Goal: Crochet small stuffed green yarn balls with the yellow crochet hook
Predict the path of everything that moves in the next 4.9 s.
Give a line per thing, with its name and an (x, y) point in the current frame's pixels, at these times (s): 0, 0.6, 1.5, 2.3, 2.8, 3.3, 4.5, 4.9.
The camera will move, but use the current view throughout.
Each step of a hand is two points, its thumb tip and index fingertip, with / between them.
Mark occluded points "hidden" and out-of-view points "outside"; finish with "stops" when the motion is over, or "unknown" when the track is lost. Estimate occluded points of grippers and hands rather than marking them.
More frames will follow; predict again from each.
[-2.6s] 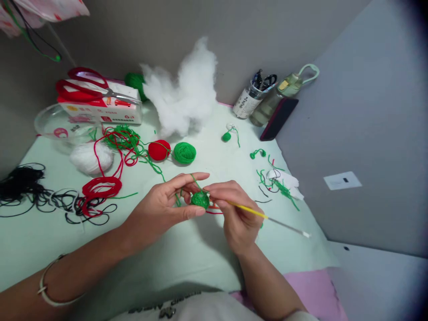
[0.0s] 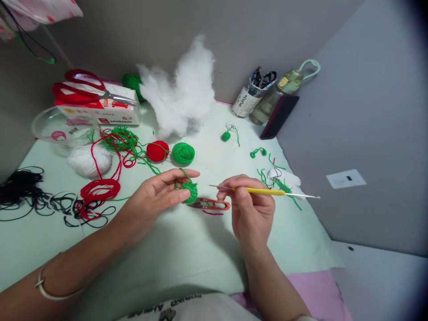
yellow crochet hook: (264, 192) (257, 196) (259, 204) (252, 226) (252, 224) (247, 193) (243, 199) (242, 210)
green crocheted ball with working yarn: (190, 192) (193, 196) (193, 197) (193, 196) (199, 203) (198, 202) (191, 199) (191, 203)
left hand: (191, 189)/(194, 175) (193, 192)/(195, 186) (195, 193)/(195, 188) (198, 196)/(195, 188) (201, 204)/(205, 184) (201, 207)/(204, 173) (200, 204)/(199, 163) (199, 210)/(197, 162)
right hand: (237, 186)/(230, 185) (227, 192)/(220, 190) (226, 197)/(218, 194) (216, 205)/(206, 200) (218, 200)/(210, 196) (218, 194)/(212, 190) (217, 195)/(209, 195) (211, 202)/(202, 203)

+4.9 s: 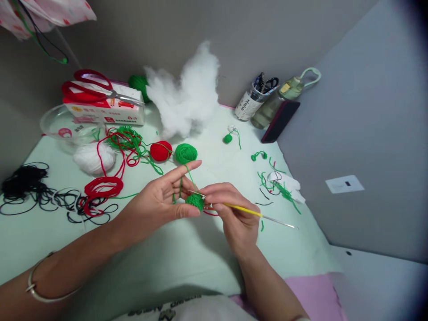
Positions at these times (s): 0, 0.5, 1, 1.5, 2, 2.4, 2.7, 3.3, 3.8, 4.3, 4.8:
yellow crochet hook: (245, 210) (246, 193) (250, 197) (250, 193) (245, 205) (224, 257) (254, 229) (232, 251) (246, 235) (250, 243) (257, 250)
left hand: (203, 210)/(201, 162) (205, 207)/(201, 167) (201, 206)/(201, 169) (203, 206)/(202, 169) (201, 203)/(201, 172) (200, 198)/(199, 168) (198, 198)/(197, 167) (202, 196)/(193, 165) (206, 199)/(204, 173) (207, 201)/(208, 172) (210, 205)/(207, 171)
right hand: (214, 202)/(206, 202) (225, 195)/(217, 195) (224, 198)/(214, 198) (225, 196)/(215, 198) (215, 204)/(203, 206) (202, 211)/(188, 213) (215, 209)/(204, 206) (204, 214)/(194, 205) (211, 208)/(201, 201) (220, 213)/(211, 208) (225, 217)/(212, 211)

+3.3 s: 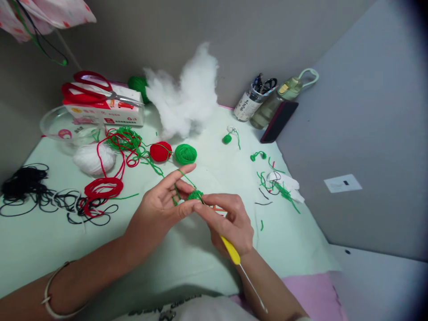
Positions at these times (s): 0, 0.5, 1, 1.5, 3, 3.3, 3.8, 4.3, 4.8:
yellow crochet hook: (231, 251) (245, 234) (249, 242) (256, 249) (245, 190) (242, 200) (251, 195) (259, 206) (249, 228)
green crocheted ball with working yarn: (195, 197) (202, 205) (202, 204) (202, 202) (195, 200) (204, 204) (196, 199) (198, 202) (201, 207)
left hand: (201, 196)/(192, 165) (206, 199)/(204, 173) (206, 201)/(208, 173) (209, 205)/(207, 172) (199, 183)/(211, 182) (208, 199)/(209, 177) (204, 203)/(203, 172) (206, 205)/(206, 177) (207, 208)/(207, 176)
right hand: (204, 214)/(193, 205) (210, 208)/(200, 201) (219, 213)/(211, 207) (224, 217)/(211, 210) (229, 191)/(221, 194) (220, 196)/(212, 193) (231, 194)/(220, 195) (230, 203)/(216, 205) (213, 210)/(202, 206)

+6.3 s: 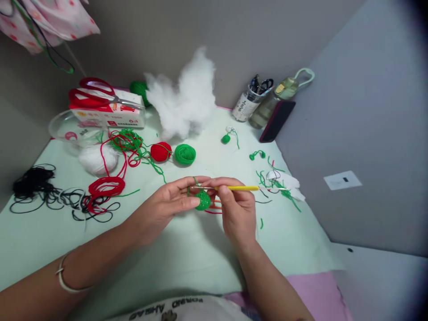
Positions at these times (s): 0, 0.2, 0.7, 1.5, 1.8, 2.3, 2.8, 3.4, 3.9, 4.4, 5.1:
yellow crochet hook: (241, 188) (245, 188) (267, 230) (255, 231) (255, 235) (256, 235) (256, 236) (253, 232) (248, 249) (252, 252) (245, 249)
green crocheted ball with working yarn: (203, 201) (205, 204) (205, 229) (196, 228) (195, 228) (196, 231) (196, 233) (197, 233) (196, 234) (199, 236) (199, 241)
left hand: (204, 196)/(211, 179) (207, 201)/(209, 172) (206, 232)/(210, 204) (197, 230)/(201, 208) (196, 230)/(200, 209) (197, 232)/(203, 210) (197, 235)/(204, 212) (196, 234)/(197, 189) (197, 236)/(200, 197) (196, 233)/(206, 215) (197, 246)/(196, 189)
right hand: (220, 184)/(211, 185) (225, 185)/(217, 187) (232, 219)/(220, 220) (230, 222)/(218, 226) (231, 225)/(219, 228) (231, 226)/(220, 228) (232, 227)/(220, 231) (231, 226)/(221, 232) (217, 240)/(211, 241) (220, 232)/(214, 235) (213, 240)/(207, 241)

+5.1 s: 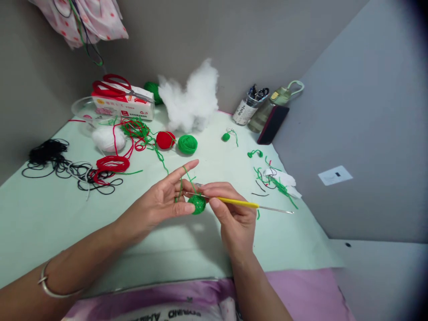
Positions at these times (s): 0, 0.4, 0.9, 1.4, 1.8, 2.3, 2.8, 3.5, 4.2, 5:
yellow crochet hook: (239, 202) (241, 217) (251, 202) (248, 219) (230, 240) (249, 226) (247, 206) (235, 193) (237, 193) (252, 202)
green crocheted ball with working yarn: (197, 204) (197, 203) (194, 196) (193, 198) (191, 194) (193, 198) (184, 199) (188, 194) (181, 201) (192, 197)
left hand: (195, 205)/(198, 162) (199, 205)/(196, 160) (199, 201)/(193, 159) (198, 201)/(197, 166) (198, 196)/(194, 163) (195, 195)/(199, 168) (190, 201)/(199, 169) (191, 197)/(194, 164) (187, 192)/(197, 177) (192, 190)/(200, 186)
right hand: (210, 198)/(205, 195) (210, 203)/(203, 197) (225, 196)/(214, 196) (213, 204)/(202, 201) (205, 209)/(193, 201) (217, 207)/(207, 201) (221, 200)/(211, 199) (219, 187)/(210, 190) (222, 189)/(212, 195) (230, 190)/(221, 188)

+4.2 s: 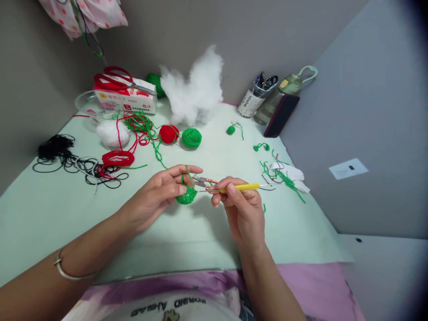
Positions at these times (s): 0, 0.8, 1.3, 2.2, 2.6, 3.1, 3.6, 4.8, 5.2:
yellow crochet hook: (243, 187) (260, 196) (256, 195) (251, 199) (241, 273) (271, 235) (255, 238) (286, 245) (290, 238)
green crocheted ball with working yarn: (186, 194) (197, 191) (196, 191) (204, 204) (213, 229) (212, 234) (200, 238) (203, 231) (203, 234)
left hand: (192, 186)/(202, 171) (197, 184)/(205, 180) (197, 186)/(203, 180) (208, 194)/(211, 169) (222, 213)/(215, 176) (219, 223)/(225, 191) (212, 212)/(218, 206) (218, 217)/(221, 192) (219, 221)/(223, 197)
right hand: (228, 182)/(218, 189) (237, 184)/(226, 182) (232, 187)/(222, 187) (225, 194)/(216, 193) (221, 224)/(212, 218) (238, 220)/(227, 223) (220, 228)/(211, 228) (247, 226)/(235, 225) (248, 223)/(238, 224)

